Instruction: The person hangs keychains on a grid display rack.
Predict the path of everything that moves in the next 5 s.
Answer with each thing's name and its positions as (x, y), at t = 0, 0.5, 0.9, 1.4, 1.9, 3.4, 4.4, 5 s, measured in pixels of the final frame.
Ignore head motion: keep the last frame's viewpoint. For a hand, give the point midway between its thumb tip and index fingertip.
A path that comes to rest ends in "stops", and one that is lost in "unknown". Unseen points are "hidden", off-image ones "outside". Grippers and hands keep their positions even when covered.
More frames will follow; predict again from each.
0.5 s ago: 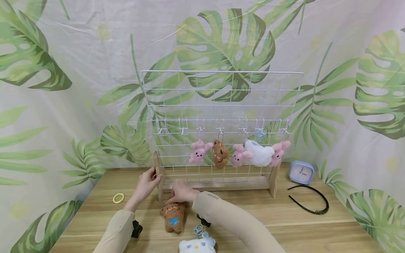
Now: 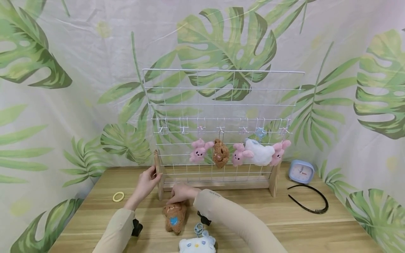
brown bear plush keychain: (175, 216) (176, 215) (179, 208) (185, 188) (187, 170) (185, 154) stops
right hand: (166, 202) (168, 195) (171, 188) (175, 177) (176, 151) (181, 137) (194, 219) (194, 224)

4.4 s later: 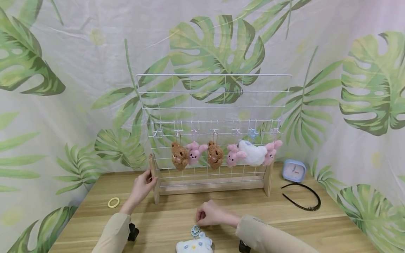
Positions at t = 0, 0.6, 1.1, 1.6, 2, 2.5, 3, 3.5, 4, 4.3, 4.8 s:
white cat plush keychain: (194, 247) (195, 247) (195, 247) (195, 246) (195, 236) (184, 191) (164, 169) (155, 158) (160, 158) stops
right hand: (190, 222) (191, 226) (191, 225) (190, 217) (187, 205) (177, 163) (157, 140) (148, 132) (150, 134) (152, 134) (175, 141)

